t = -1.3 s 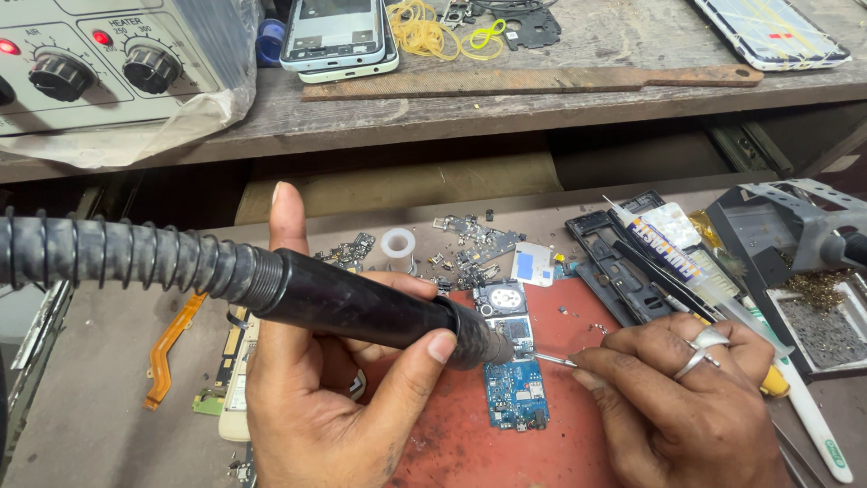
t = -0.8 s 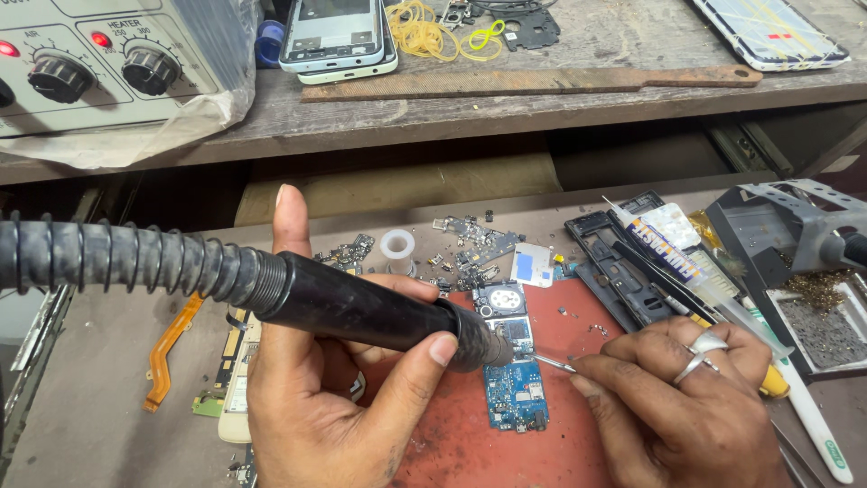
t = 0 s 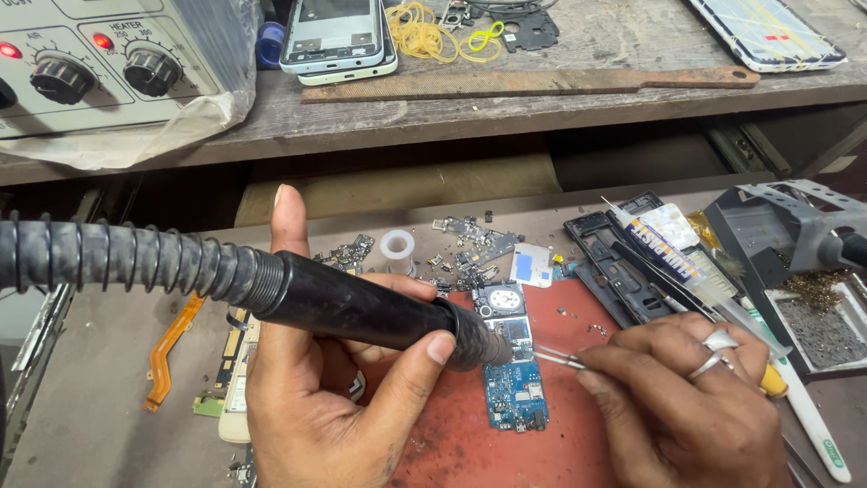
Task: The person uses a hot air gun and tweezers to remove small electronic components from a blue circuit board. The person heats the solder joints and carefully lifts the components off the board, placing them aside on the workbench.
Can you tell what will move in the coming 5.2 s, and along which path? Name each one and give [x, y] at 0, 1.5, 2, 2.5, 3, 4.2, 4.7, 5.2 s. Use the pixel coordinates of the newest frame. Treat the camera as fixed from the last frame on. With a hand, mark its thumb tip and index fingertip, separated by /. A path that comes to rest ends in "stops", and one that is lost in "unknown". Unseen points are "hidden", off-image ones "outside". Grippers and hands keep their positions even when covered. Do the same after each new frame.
metal tweezers: [561, 358] [544, 359] [544, 359] [544, 362] [543, 366] stops
right hand: [589, 375]/[595, 359] [604, 400]/[574, 373] [603, 403]/[572, 374] [597, 408]/[568, 379] [594, 417]/[564, 383] [594, 418]/[567, 385] stops

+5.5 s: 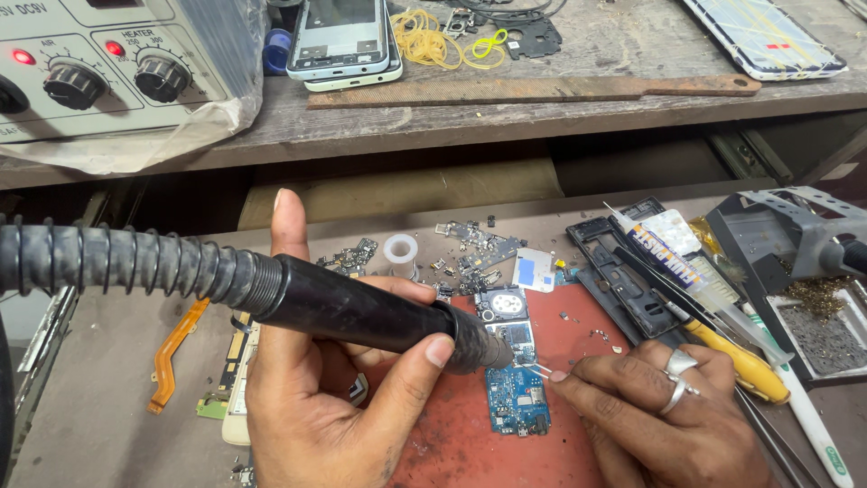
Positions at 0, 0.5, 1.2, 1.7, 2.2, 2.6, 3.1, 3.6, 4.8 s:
right hand: [592, 417]/[565, 391] [590, 417]/[566, 392] [591, 412]/[569, 389] [586, 399]/[578, 377] stops

